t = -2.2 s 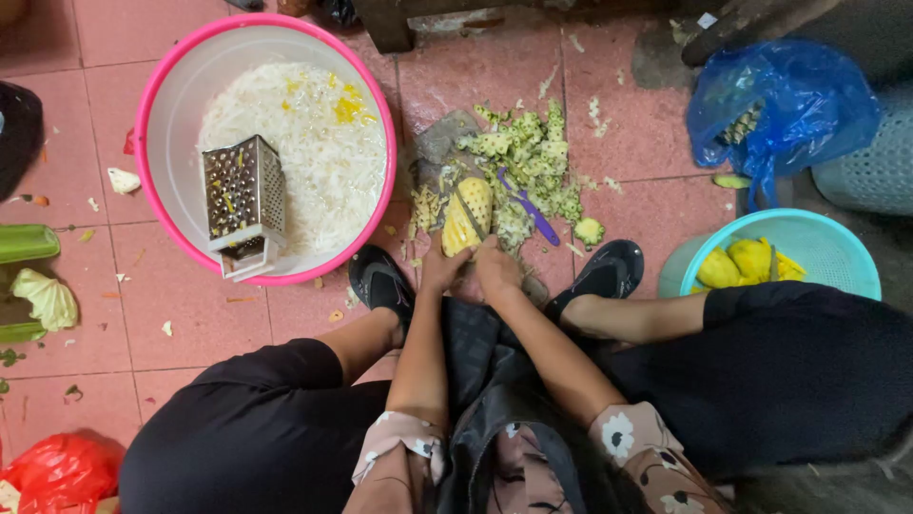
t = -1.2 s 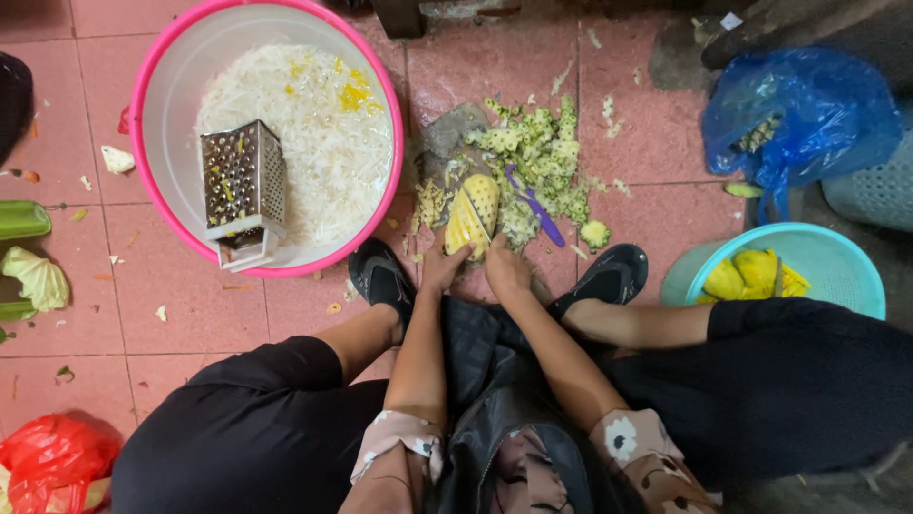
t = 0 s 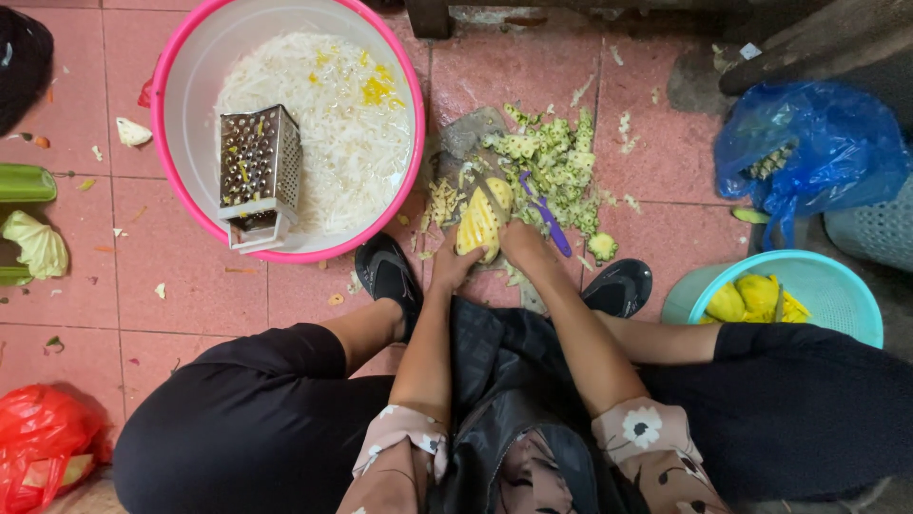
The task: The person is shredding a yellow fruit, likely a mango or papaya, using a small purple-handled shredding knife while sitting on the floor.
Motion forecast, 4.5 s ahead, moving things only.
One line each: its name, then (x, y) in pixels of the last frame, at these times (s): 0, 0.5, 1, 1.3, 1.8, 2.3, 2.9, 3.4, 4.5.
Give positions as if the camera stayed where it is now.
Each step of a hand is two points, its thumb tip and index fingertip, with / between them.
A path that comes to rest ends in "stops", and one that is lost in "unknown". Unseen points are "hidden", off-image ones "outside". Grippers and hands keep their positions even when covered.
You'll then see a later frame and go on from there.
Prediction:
red-handled kitchen knife: (502, 220) (516, 226) (512, 243) (505, 232) (500, 230) (538, 254) (520, 237) (507, 223) (538, 231)
left hand: (488, 248)/(464, 221) (479, 242)/(458, 222) (480, 242)/(457, 223) (480, 242)/(457, 223) (484, 245)/(464, 228) (509, 261)/(476, 238) (516, 262)/(472, 241) (509, 262)/(471, 247) (512, 268)/(474, 246)
right hand: (504, 227)/(512, 238) (513, 237)/(522, 244) (518, 257)/(530, 269) (508, 244)/(518, 257) (501, 230)/(499, 246) (537, 256)/(550, 257) (532, 259)/(538, 260) (522, 237)/(521, 237) (540, 242)/(550, 256)

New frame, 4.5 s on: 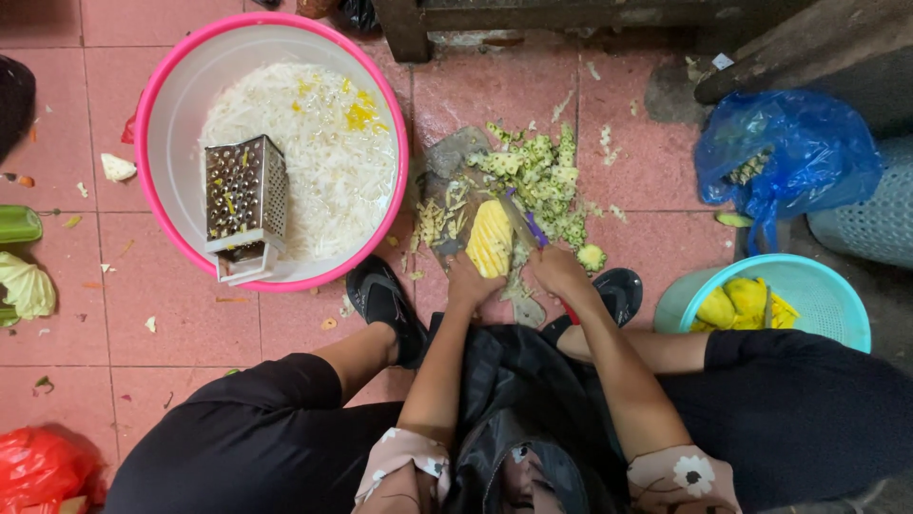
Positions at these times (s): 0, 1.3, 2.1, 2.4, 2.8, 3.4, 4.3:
red-handled kitchen knife: (529, 243) (527, 239) (512, 235) (550, 218) (522, 235) (516, 244) (501, 216)
left hand: (505, 280)/(467, 259) (489, 269)/(465, 259) (489, 268)/(463, 256) (491, 267)/(467, 252) (501, 271)/(459, 252) (497, 273)/(459, 255) (492, 276)/(463, 257)
right hand: (532, 254)/(542, 266) (518, 254)/(531, 273) (512, 242)/(522, 268) (549, 217)/(542, 238) (530, 256)/(540, 254) (529, 264)/(535, 264) (505, 229)/(508, 223)

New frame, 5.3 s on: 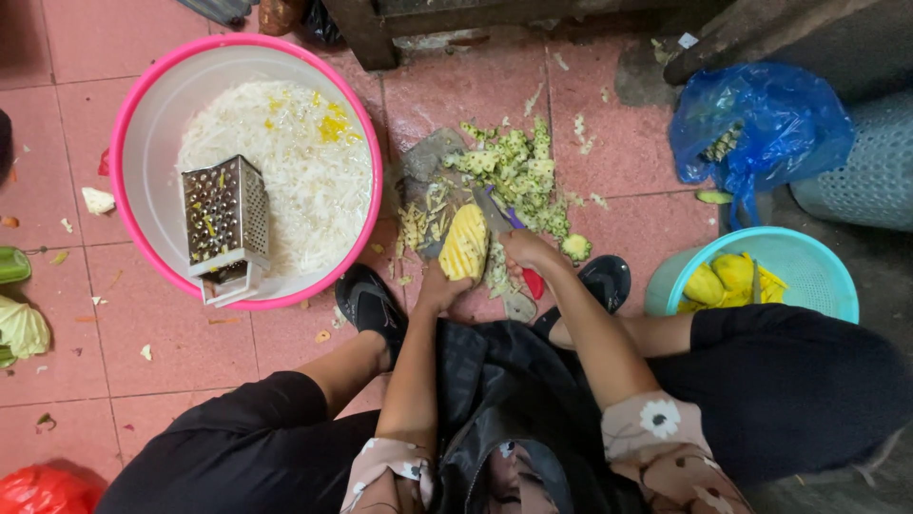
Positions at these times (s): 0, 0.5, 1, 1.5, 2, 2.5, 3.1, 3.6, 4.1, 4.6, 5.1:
red-handled kitchen knife: (502, 231) (480, 221) (500, 249) (490, 269) (474, 257) (475, 258) (483, 257) (493, 256) (492, 253) (483, 246) (480, 244)
left hand: (475, 282)/(447, 267) (469, 275)/(453, 266) (457, 263)/(443, 264) (460, 263)/(444, 258) (458, 263)/(436, 254) (457, 262)/(436, 252) (452, 262)/(431, 254) (455, 262)/(436, 254) stops
right hand: (497, 235)/(501, 255) (483, 209)/(481, 234) (506, 262)/(520, 262) (497, 284)/(510, 282) (489, 273)/(488, 272) (486, 272)/(493, 271) (484, 266)/(503, 268) (500, 268)/(514, 275) (495, 258)/(509, 266) (485, 256)/(498, 264) (484, 255)/(499, 263)

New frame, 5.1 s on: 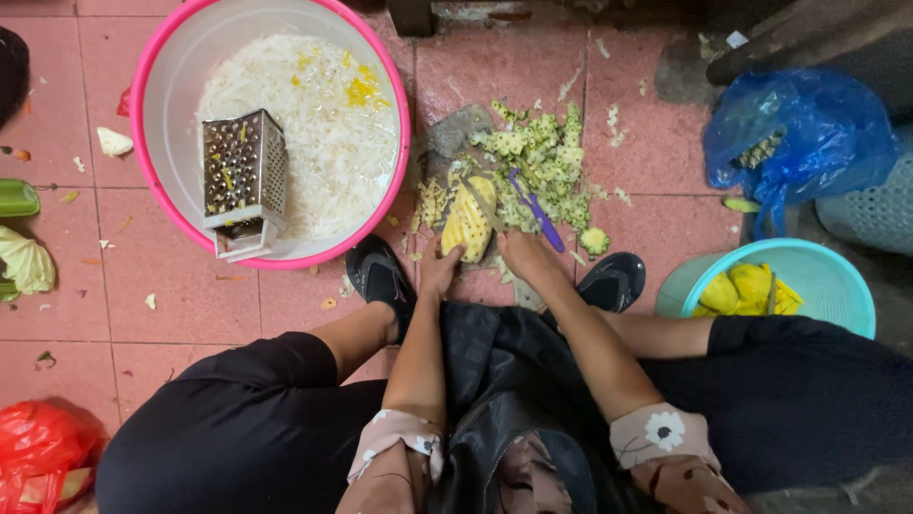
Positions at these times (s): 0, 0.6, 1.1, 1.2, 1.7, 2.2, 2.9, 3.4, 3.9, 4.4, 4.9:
red-handled kitchen knife: (495, 224) (486, 233) (505, 243) (501, 248) (498, 245) (495, 245) (486, 240) (483, 238) (484, 236) (507, 243) (510, 241)
right hand: (499, 236)/(512, 246) (489, 234)/(488, 251) (506, 255)/(524, 254) (503, 262)/(521, 257) (509, 264)/(516, 263) (514, 267)/(513, 269) (503, 261)/(501, 262) (499, 254)/(495, 254) (487, 247)/(494, 251) (513, 250)/(522, 261) (514, 254)/(524, 265)

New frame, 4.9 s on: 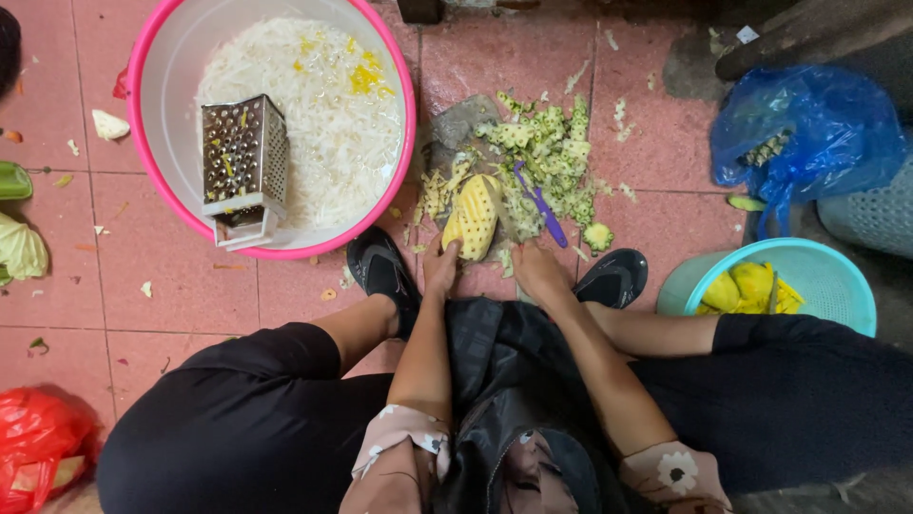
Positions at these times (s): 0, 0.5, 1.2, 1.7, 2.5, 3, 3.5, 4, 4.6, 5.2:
red-handled kitchen knife: (511, 233) (509, 235) (505, 218) (509, 215) (503, 236) (501, 230) (507, 237) (496, 221) (520, 221) (517, 235)
left hand: (462, 239)/(450, 231) (463, 241)/(451, 233) (464, 245)/(450, 233) (457, 241)/(447, 234) (451, 240)/(446, 234) (490, 252)/(452, 221) (489, 251)/(457, 219) (489, 250)/(459, 220) (498, 258)/(459, 223) (501, 259)/(462, 228)
right hand: (516, 246)/(524, 257) (513, 247)/(523, 259) (503, 229)/(513, 245) (511, 211)/(511, 233) (508, 247)/(518, 262) (508, 239)/(524, 251) (510, 254)/(525, 262) (493, 227)/(503, 238) (519, 233)/(533, 245) (520, 249)/(534, 257)

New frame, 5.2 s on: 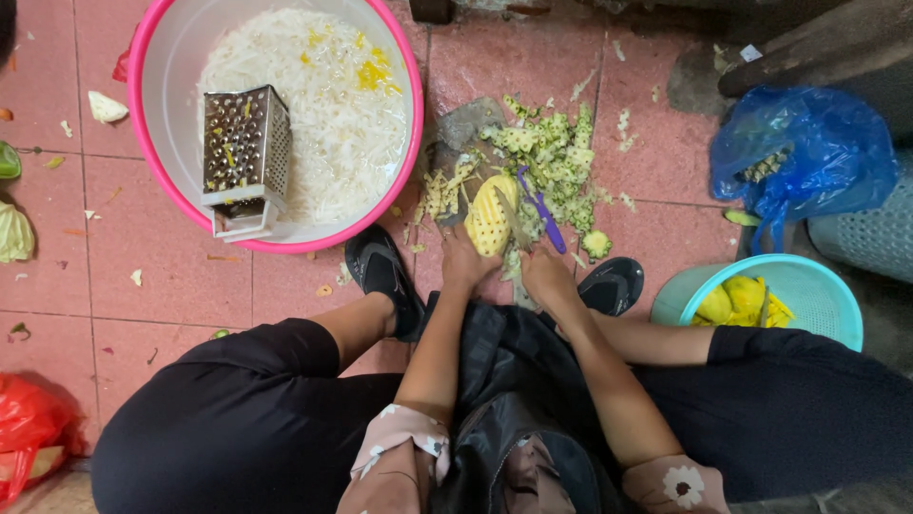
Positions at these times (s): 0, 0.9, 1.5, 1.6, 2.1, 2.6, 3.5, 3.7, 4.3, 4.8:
red-handled kitchen knife: (519, 238) (526, 232) (519, 235) (521, 238) (520, 237) (517, 239) (511, 205) (523, 218) (506, 200) (528, 186)
right hand: (522, 253)/(535, 261) (524, 242)/(537, 249) (517, 247)/(524, 270) (520, 236)/(526, 261) (525, 255)/(536, 256) (535, 261)/(537, 260) (512, 223)/(513, 225) (522, 224)/(529, 253) (506, 213)/(510, 232) (524, 182)/(526, 221)

